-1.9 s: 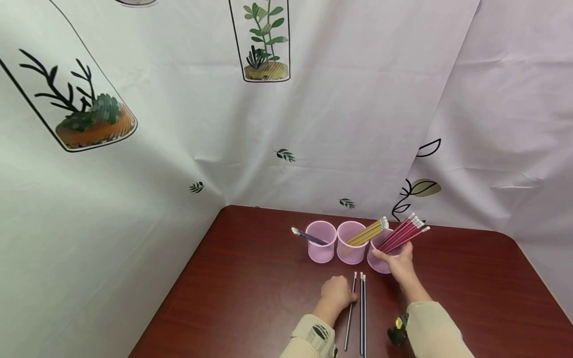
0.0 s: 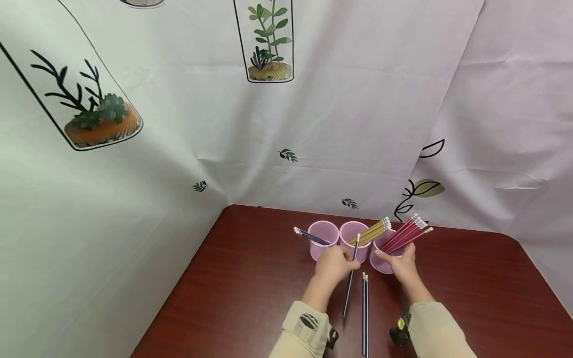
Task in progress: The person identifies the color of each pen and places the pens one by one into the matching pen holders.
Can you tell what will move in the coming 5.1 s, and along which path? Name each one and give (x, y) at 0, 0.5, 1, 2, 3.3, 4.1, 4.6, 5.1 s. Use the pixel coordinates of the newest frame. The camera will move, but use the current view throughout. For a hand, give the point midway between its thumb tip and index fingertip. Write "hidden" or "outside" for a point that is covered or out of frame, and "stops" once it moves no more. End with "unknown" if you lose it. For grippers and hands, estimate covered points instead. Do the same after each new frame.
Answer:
dark blue pencil: (351, 278) (342, 249) (331, 231) (318, 235) hidden hidden hidden hidden
left hand: (350, 267) (341, 236) (328, 220) (311, 231) (304, 240) (359, 299) (356, 303) (355, 303)

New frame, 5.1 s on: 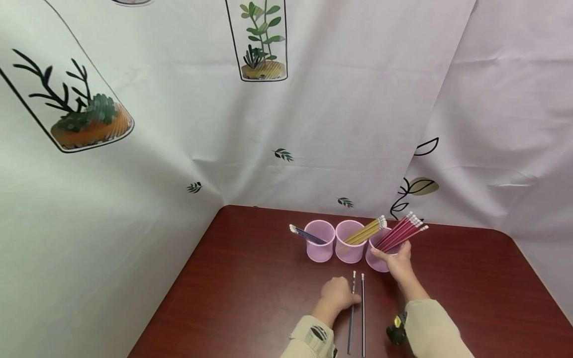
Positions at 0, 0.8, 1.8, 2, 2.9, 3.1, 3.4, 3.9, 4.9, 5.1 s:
dark blue pencil: (352, 312) (343, 289) (332, 250) (325, 236) (308, 226) (309, 228) (312, 236) hidden hidden hidden
left hand: (352, 302) (342, 277) (329, 239) (321, 227) (304, 224) (305, 228) (307, 235) (304, 241) (327, 254) (352, 279)

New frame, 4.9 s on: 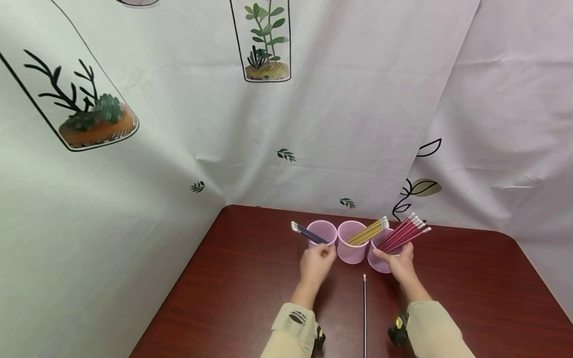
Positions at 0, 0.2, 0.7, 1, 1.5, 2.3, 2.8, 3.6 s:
dark blue pencil: (365, 316) (365, 316) (365, 316) (362, 315) (361, 305) (357, 269) (335, 237) hidden
left hand: (330, 254) (354, 279) (364, 302) (361, 302) (360, 296) (358, 260) (333, 228) unknown

